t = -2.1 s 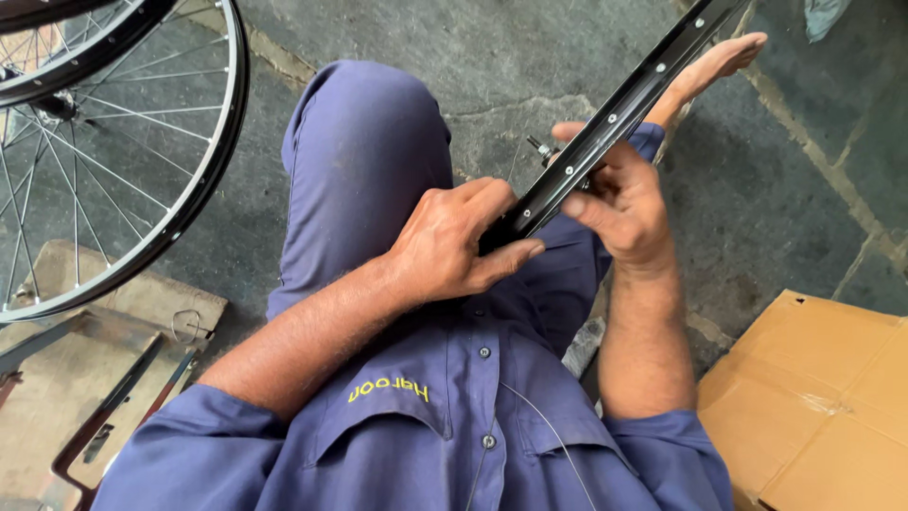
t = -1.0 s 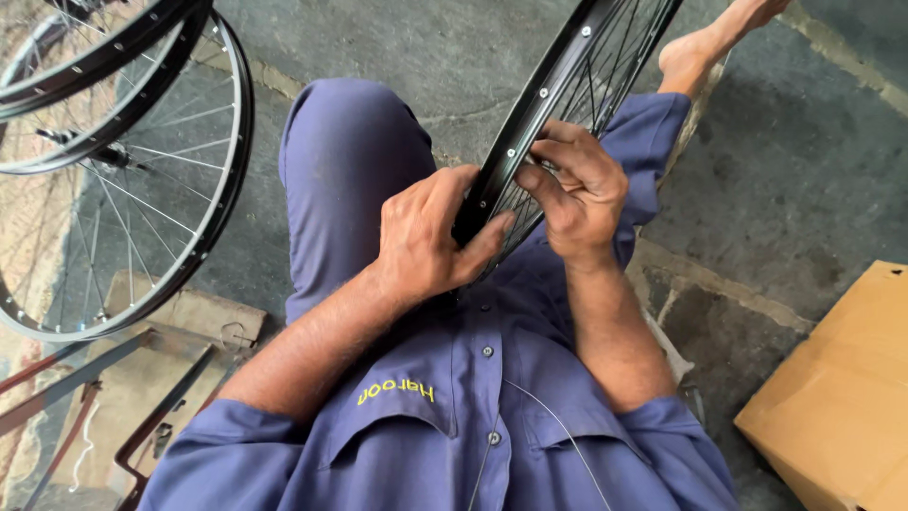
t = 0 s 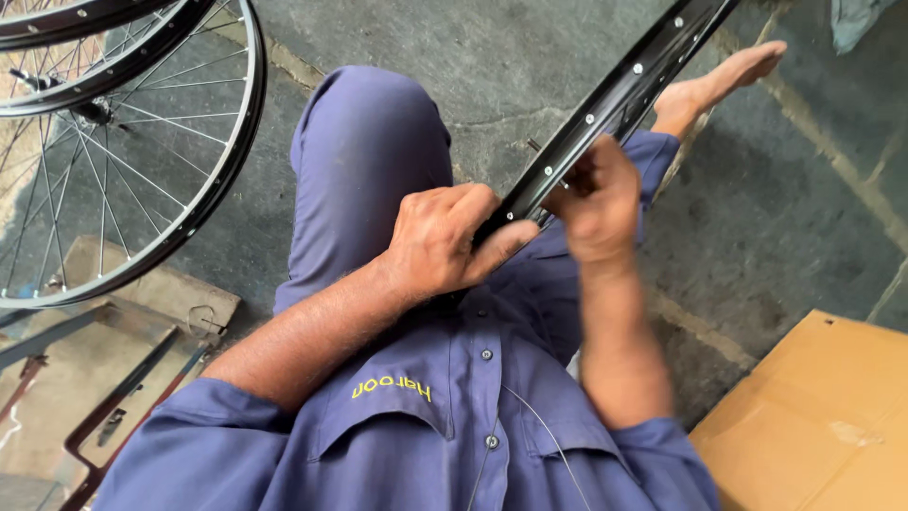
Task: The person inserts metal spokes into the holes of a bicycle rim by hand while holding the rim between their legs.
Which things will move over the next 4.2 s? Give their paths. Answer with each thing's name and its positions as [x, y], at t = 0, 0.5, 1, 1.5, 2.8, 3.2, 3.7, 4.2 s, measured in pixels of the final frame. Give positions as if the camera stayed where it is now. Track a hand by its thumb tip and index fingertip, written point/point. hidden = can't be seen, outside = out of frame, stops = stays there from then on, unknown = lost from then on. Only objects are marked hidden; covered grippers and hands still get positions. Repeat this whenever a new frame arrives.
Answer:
black spoked bicycle wheel: [599, 125] [586, 112] [580, 115] [582, 118] [588, 117] [585, 113] [580, 113] [589, 109]
right hand: [542, 173]/[556, 148] [525, 157]/[565, 144] [523, 139]/[560, 162] [539, 183]/[560, 138] [569, 189]/[549, 138] [526, 174]/[529, 151] [541, 186]/[525, 151] [570, 178]/[568, 149]

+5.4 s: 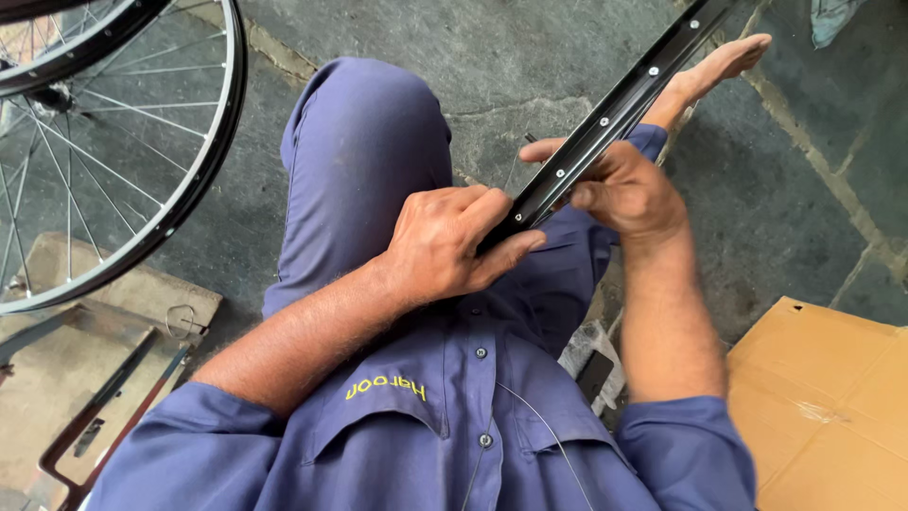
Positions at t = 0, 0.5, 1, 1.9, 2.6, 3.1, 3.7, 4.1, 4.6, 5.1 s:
right hand: [567, 201]/[537, 165] [559, 185]/[566, 168] [573, 162]/[544, 141] [542, 191]/[546, 151] [543, 201]/[544, 150] [550, 177]/[563, 164] [531, 169]/[566, 169] [544, 202]/[547, 164] [537, 190]/[551, 150] [546, 175]/[561, 167]

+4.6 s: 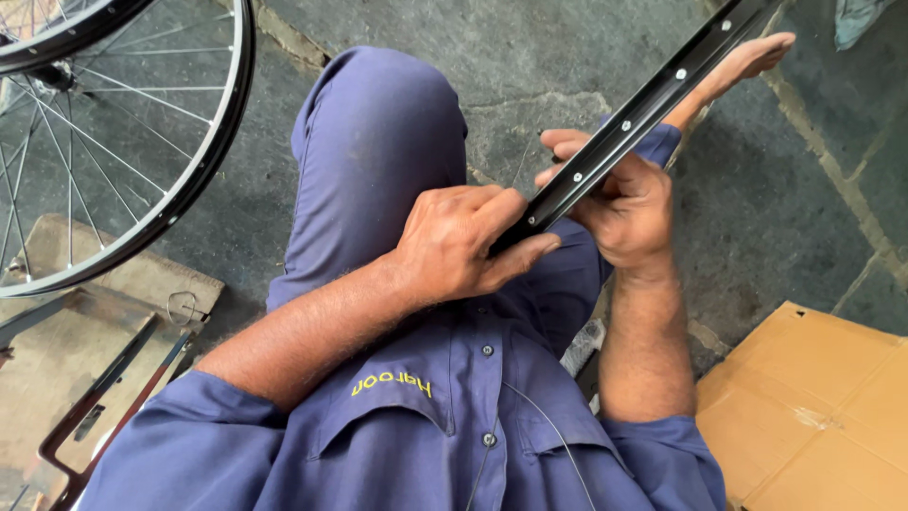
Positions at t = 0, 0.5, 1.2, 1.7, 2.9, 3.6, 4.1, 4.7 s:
black spoked bicycle wheel: [621, 131] [615, 129] [622, 127] [617, 126] [621, 124] [617, 130] [605, 146] [581, 169]
left hand: [551, 248]/[505, 228] [548, 242]/[496, 227] [550, 243]/[499, 228] [547, 242]/[499, 224] [549, 242]/[496, 225] [550, 243]/[496, 226] [545, 247]/[499, 226] [564, 178]/[588, 64]
right hand: [549, 192]/[565, 150] [558, 176]/[574, 167] [540, 149]/[588, 175] [558, 205]/[561, 152] [541, 149]/[586, 179] [558, 204]/[559, 151] [549, 175]/[569, 162] [520, 189]/[510, 168]

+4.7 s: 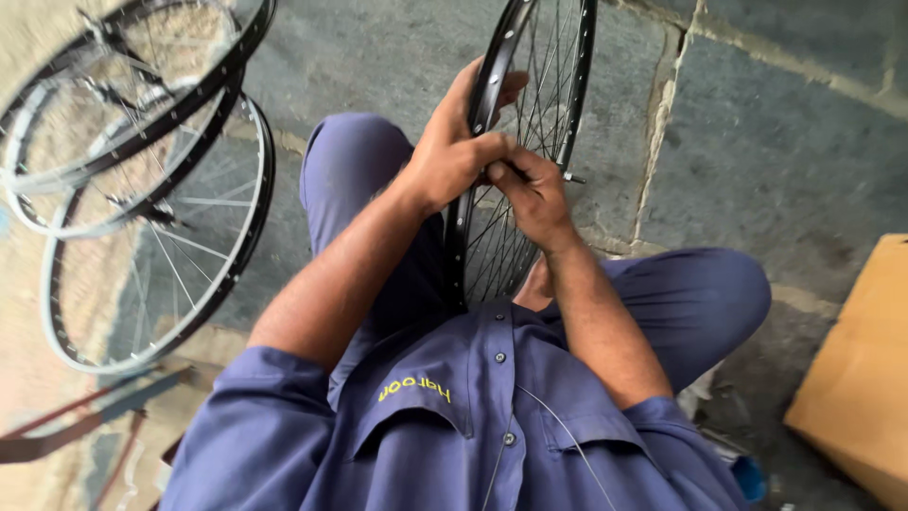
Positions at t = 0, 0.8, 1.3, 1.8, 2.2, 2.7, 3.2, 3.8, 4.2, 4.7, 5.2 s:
black spoked bicycle wheel: [525, 128] [572, 128] [549, 108] [542, 101] [532, 83] [534, 97] [527, 83] [522, 88] [525, 86] [523, 92] [519, 86]
small metal spoke key: hidden [491, 160] [506, 154] [512, 155] [510, 151] [506, 158] [507, 143] [515, 143] [509, 141] stops
left hand: [508, 137]/[500, 48] [497, 217]/[458, 131] [488, 203]/[448, 149] [494, 195]/[461, 169] [496, 189]/[460, 169] [493, 194]/[456, 171] [494, 186]/[458, 167] [494, 183]/[458, 168] [497, 187]/[459, 170] [496, 192]/[461, 173] [491, 181]/[458, 165]
right hand: [494, 168]/[483, 155] [484, 177]/[499, 162] [472, 163]/[499, 129] [477, 156]/[504, 127] [484, 131]/[509, 124] [477, 137]/[487, 117] [502, 161]/[511, 129] [476, 169]/[482, 133] [501, 139]/[504, 118] [487, 165]/[470, 139] [476, 167]/[469, 135]

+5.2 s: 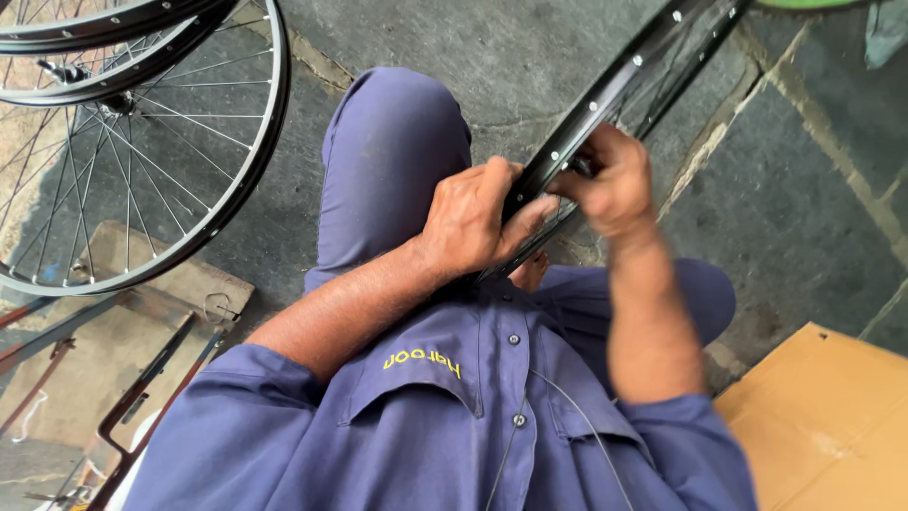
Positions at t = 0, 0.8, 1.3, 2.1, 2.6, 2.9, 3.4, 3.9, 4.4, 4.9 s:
black spoked bicycle wheel: [613, 116] [616, 107] [616, 109] [650, 119] [639, 141] [643, 121] [644, 102] [628, 107] [632, 97] [635, 86]
small metal spoke key: [579, 166] hidden hidden hidden [593, 167] [604, 158] hidden hidden hidden hidden
left hand: [550, 206]/[518, 178] [559, 218]/[517, 191] [561, 225]/[516, 198] [536, 243]/[511, 213] [572, 217]/[521, 190] [554, 216]/[504, 205] [564, 216]/[514, 197] stops
right hand: [538, 186]/[536, 147] [559, 181]/[570, 155] [548, 166]/[594, 155] [629, 149]/[654, 129] [565, 144]/[604, 143] [559, 168]/[590, 147] [561, 128]/[603, 143] [571, 162]/[579, 127] [575, 114]/[587, 96] [572, 128]/[608, 129]

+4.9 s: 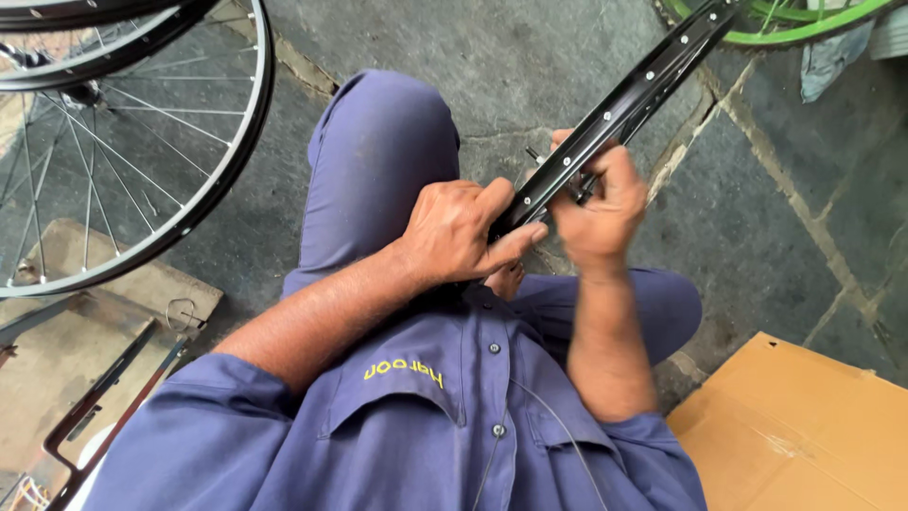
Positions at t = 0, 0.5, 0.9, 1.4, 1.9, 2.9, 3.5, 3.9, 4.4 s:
right hand: [549, 158]/[582, 162] [541, 162]/[584, 156] [546, 148]/[559, 132] [549, 138]/[568, 164] [582, 188]/[551, 153] [555, 197]/[545, 159] [586, 167]/[570, 138] [535, 161]/[576, 173] [542, 186]/[554, 155]

